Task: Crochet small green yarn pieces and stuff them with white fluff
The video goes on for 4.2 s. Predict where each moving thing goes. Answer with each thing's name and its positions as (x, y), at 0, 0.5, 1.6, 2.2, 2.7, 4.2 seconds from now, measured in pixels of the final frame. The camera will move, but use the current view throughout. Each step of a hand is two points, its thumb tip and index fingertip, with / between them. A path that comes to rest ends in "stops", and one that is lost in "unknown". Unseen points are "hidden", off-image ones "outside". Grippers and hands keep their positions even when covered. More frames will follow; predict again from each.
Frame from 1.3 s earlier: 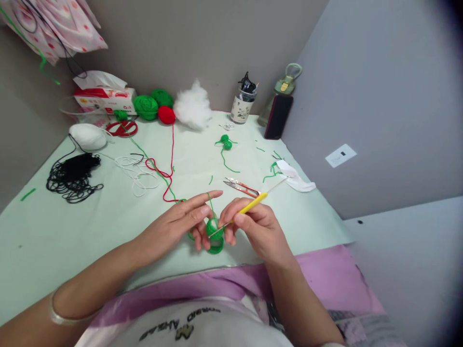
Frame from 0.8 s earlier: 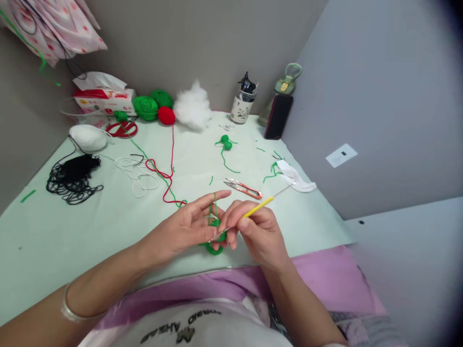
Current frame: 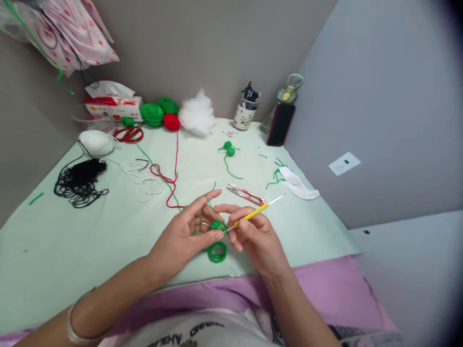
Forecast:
yellow-handled crochet hook: (251, 215) (247, 206) (239, 203) (229, 209) (246, 230) (274, 228)
small green crocheted piece: (218, 228) (221, 231) (214, 226) (207, 221) (218, 239) (238, 220)
loose coil of green yarn: (217, 253) (217, 253) (217, 253) (217, 253) (217, 253) (105, 180)
left hand: (229, 230)/(221, 193) (222, 220)/(230, 207) (216, 228)/(231, 209) (214, 225)/(226, 201) (223, 233)/(227, 193) unknown
right hand: (237, 219)/(231, 223) (237, 213)/(233, 223) (229, 206)/(221, 217) (221, 209)/(211, 227) (223, 223)/(207, 221) (243, 204)/(230, 202)

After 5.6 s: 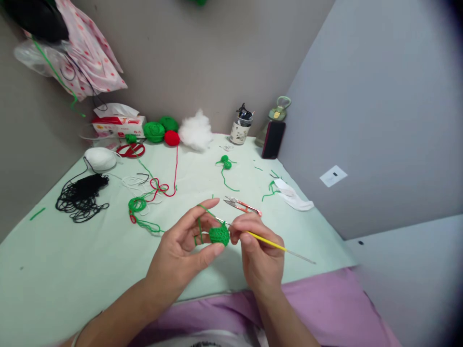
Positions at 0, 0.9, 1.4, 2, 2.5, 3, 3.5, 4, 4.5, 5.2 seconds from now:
yellow-handled crochet hook: (265, 241) (268, 220) (274, 230) (265, 226) (271, 232) (267, 266) (266, 282) (266, 225) (264, 231) (253, 284)
small green crocheted piece: (219, 235) (221, 241) (220, 240) (221, 240) (220, 241) (218, 238) (222, 242) (218, 239) (225, 245) (226, 243)
left hand: (224, 243)/(216, 202) (227, 248)/(225, 205) (225, 246)/(225, 208) (226, 247)/(223, 208) (226, 247)/(228, 217) (226, 241)/(224, 210) (229, 242)/(229, 212) (223, 239)/(225, 211) (227, 242)/(229, 211) (229, 245)/(225, 212)
right hand: (240, 233)/(233, 227) (255, 223)/(243, 231) (252, 231)/(237, 236) (254, 226)/(240, 230) (250, 235)/(235, 239) (237, 249)/(222, 244) (234, 252)/(228, 247) (254, 226)/(244, 230) (246, 231)/(238, 232) (233, 245)/(221, 239)

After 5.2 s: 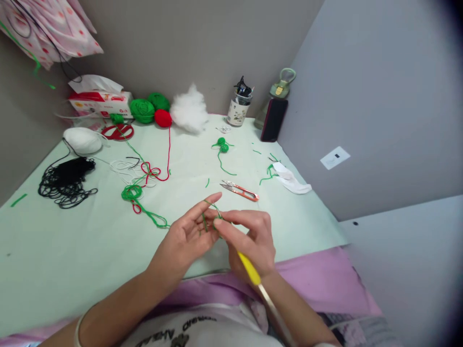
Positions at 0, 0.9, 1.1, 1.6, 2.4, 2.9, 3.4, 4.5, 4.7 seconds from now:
yellow-handled crochet hook: (248, 267) (264, 235) (262, 223) (263, 233) (260, 246) (256, 252) (260, 215) (259, 223) (260, 219)
left hand: (223, 228)/(220, 194) (220, 223)/(220, 193) (220, 225)/(220, 191) (222, 224)/(214, 190) (223, 220)/(222, 198) (219, 219)/(213, 194) (214, 222)/(221, 195) (222, 234)/(216, 182) (222, 233)/(212, 180)
right hand: (227, 227)/(213, 222) (234, 219)/(225, 213) (237, 219)/(227, 216) (232, 221)/(221, 217) (230, 224)/(217, 219) (228, 227)/(215, 217) (240, 216)/(230, 214) (233, 223)/(224, 220) (238, 219)/(228, 219)

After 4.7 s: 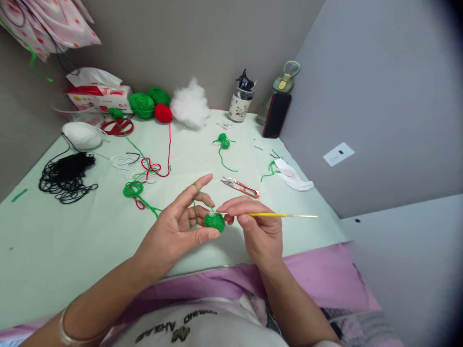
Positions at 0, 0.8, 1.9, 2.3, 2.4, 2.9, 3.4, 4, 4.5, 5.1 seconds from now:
yellow-handled crochet hook: (260, 215) (256, 199) (265, 244) (253, 275) (269, 248) (268, 211) (258, 208) (263, 212) (261, 217) (258, 209)
small green crocheted piece: (214, 223) (213, 226) (207, 225) (215, 227) (214, 228) (207, 231) (202, 233) (204, 233) (215, 232) (211, 232)
left hand: (222, 229)/(212, 176) (220, 228)/(216, 180) (218, 228)/(217, 187) (219, 219)/(218, 189) (218, 220)/(220, 191) (214, 227)/(221, 194) (208, 240)/(221, 202) (205, 219)/(226, 208) (218, 229)/(224, 201) (221, 238)/(223, 202)
right hand: (238, 215)/(228, 215) (244, 201)/(233, 210) (229, 236)/(214, 236) (220, 234)/(213, 231) (233, 232)/(224, 226) (246, 213)/(237, 215) (244, 208)/(236, 215) (247, 214)/(239, 216) (239, 219)/(230, 218) (244, 213)/(232, 219)

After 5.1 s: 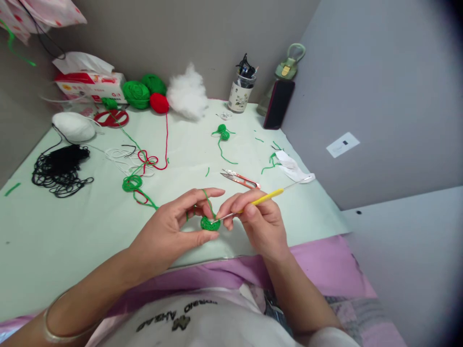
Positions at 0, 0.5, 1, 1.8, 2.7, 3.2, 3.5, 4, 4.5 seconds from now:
yellow-handled crochet hook: (260, 200) (250, 258) (265, 251) (261, 199) (258, 205) (258, 202) (255, 253) (271, 235) (271, 205)
small green crocheted piece: (211, 225) (208, 215) (212, 221) (203, 228) (209, 223) (206, 223) (208, 213) (209, 219) (204, 223)
left hand: (221, 231)/(222, 194) (219, 216)/(217, 189) (217, 217)/(223, 189) (206, 225)/(219, 201) (220, 234)/(225, 194) (220, 231)/(225, 199) (217, 216)/(218, 191) (217, 222)/(221, 191) (207, 217)/(221, 196)
right hand: (245, 205)/(233, 212) (221, 228)/(205, 228) (231, 230)/(220, 225) (248, 197)/(238, 204) (235, 209)/(226, 211) (235, 209)/(223, 216) (222, 226)/(206, 223) (235, 224)/(226, 217) (247, 207)/(237, 208)

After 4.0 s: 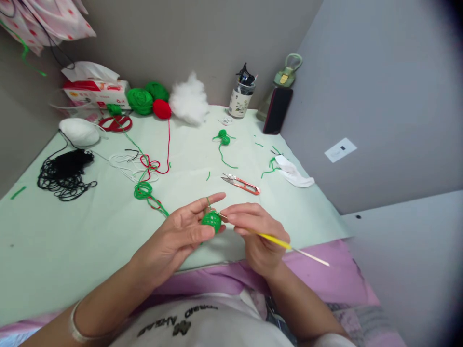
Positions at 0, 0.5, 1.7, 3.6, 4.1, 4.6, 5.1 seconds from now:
yellow-handled crochet hook: (271, 239) (271, 210) (259, 222) hidden (264, 207) (259, 206) (258, 226)
small green crocheted piece: (211, 223) (207, 227) (214, 229) (209, 224) (205, 228) (201, 228) (213, 229)
left hand: (220, 226)/(223, 195) (210, 221)/(223, 200) (225, 240)/(229, 202) (217, 229)/(220, 192) (208, 217)/(226, 200) (202, 212)/(225, 204) (221, 235)/(224, 201)
right hand: (237, 228)/(228, 221) (248, 212)/(238, 213) (232, 220)/(224, 218) unknown

